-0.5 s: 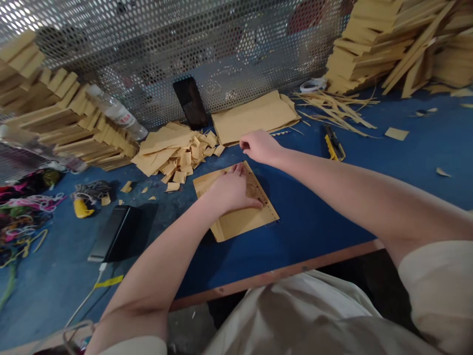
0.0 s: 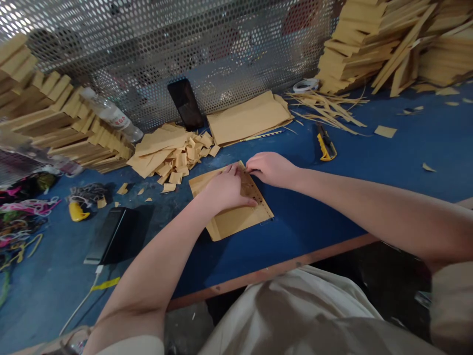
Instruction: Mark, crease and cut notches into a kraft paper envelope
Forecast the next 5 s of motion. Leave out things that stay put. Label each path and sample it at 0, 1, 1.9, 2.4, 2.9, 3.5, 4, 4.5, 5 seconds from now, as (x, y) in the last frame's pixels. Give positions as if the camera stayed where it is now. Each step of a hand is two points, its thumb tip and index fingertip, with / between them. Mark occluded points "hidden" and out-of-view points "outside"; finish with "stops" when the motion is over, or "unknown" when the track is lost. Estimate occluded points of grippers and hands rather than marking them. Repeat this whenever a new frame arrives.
right hand: (251, 172)/(248, 178) (279, 203)/(269, 212) (261, 159)/(255, 154) (258, 195)/(256, 197) (260, 196)/(259, 191) (263, 204)/(252, 189) (263, 209)/(247, 185) stops

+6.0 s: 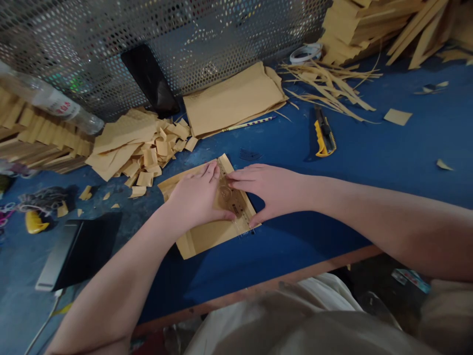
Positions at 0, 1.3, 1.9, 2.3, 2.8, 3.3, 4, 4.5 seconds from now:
right hand: (248, 227)/(227, 189) (248, 222)/(227, 187) (248, 223)/(227, 187) (248, 223)/(228, 187) (247, 223)/(227, 189) (243, 169)/(237, 154) (233, 163)/(232, 154) (222, 152)/(218, 152)

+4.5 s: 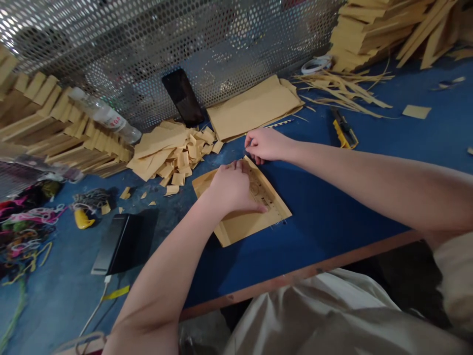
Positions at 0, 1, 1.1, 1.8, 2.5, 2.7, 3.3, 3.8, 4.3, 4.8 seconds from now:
clear plastic ruler: (260, 192) (258, 193) (258, 193) (258, 192) (258, 193) (258, 192) (258, 190) (257, 207) (258, 222) (297, 205)
left hand: (266, 211)/(246, 172) (263, 208)/(247, 172) (261, 206)/(246, 171) (262, 208)/(249, 175) (267, 209)/(245, 186) (264, 208)/(246, 180) (265, 207)/(249, 165) (259, 220)/(243, 188) (243, 195)/(244, 179) (237, 167)/(230, 140)
right hand: (247, 152)/(243, 152) (266, 181)/(260, 181) (270, 188)/(265, 188) (259, 171)/(254, 170) (246, 152)/(239, 148) (250, 159)/(245, 157) (284, 209)/(277, 208) (296, 172)/(290, 166) (282, 285)/(271, 259) (351, 228)/(317, 218)

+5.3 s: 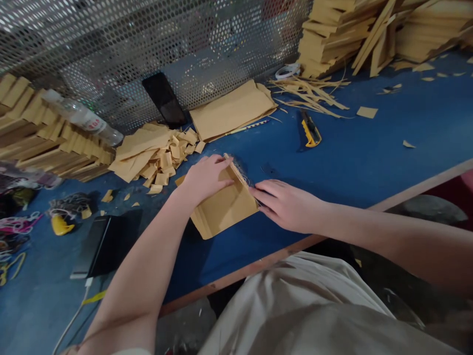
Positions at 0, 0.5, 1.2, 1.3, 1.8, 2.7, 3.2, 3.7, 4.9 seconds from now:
clear plastic ruler: (243, 178) (238, 185) stops
left hand: (232, 180)/(233, 158) (225, 176)/(225, 164) (241, 201)/(224, 163) (242, 203)/(223, 163) (245, 204)/(224, 164) (244, 203)/(224, 162) (246, 208)/(224, 162) stops
right hand: (259, 206)/(247, 193) (250, 213)/(241, 196) (247, 213)/(247, 206) (247, 213)/(248, 208) (249, 210)/(245, 209) (251, 206)/(245, 206) (259, 185)/(255, 181) (264, 175)/(260, 161) (228, 156)/(231, 159)

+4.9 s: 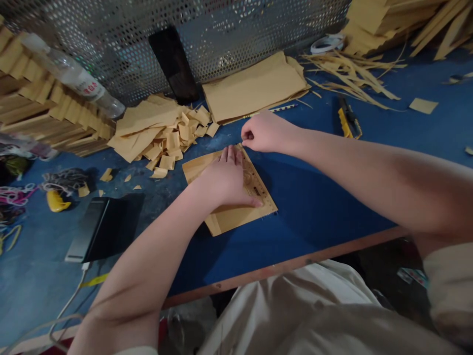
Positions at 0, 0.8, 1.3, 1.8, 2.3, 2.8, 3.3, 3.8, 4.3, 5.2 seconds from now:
left hand: (260, 206)/(240, 151) (259, 206)/(238, 151) (258, 202)/(237, 149) (255, 204)/(236, 149) (247, 210)/(232, 153) (248, 209)/(233, 155) (248, 209)/(231, 153) (248, 209)/(231, 152) (251, 209)/(232, 153) (251, 209)/(236, 152)
right hand: (244, 142)/(247, 146) (257, 165)/(255, 172) (282, 190)/(274, 198) (300, 208)/(304, 220) (267, 135)/(262, 127) (258, 181)/(257, 179) (259, 182)/(257, 183) (261, 178)/(261, 177) unknown

